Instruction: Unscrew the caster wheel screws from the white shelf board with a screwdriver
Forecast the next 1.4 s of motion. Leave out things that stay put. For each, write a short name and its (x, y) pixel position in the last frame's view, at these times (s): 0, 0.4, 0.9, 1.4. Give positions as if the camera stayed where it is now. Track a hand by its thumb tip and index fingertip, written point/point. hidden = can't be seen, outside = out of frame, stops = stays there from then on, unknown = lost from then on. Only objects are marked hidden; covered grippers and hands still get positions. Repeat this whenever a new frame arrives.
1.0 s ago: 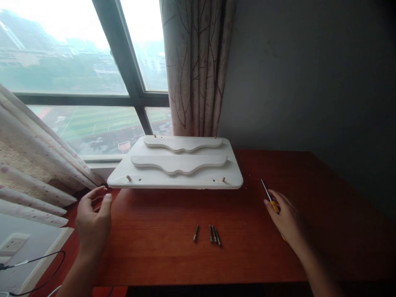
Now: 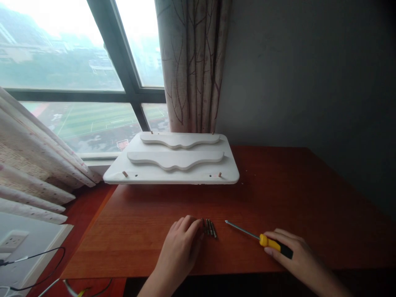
yellow and black screwdriver: (264, 240) (262, 243) (258, 242) (252, 241)
left hand: (198, 232)/(204, 227) (206, 240)/(210, 221) (213, 238)/(214, 221) (210, 233)/(214, 221)
right hand: (266, 245)/(261, 237) (265, 250)/(258, 241) (261, 248)/(254, 240) (256, 247)/(249, 239)

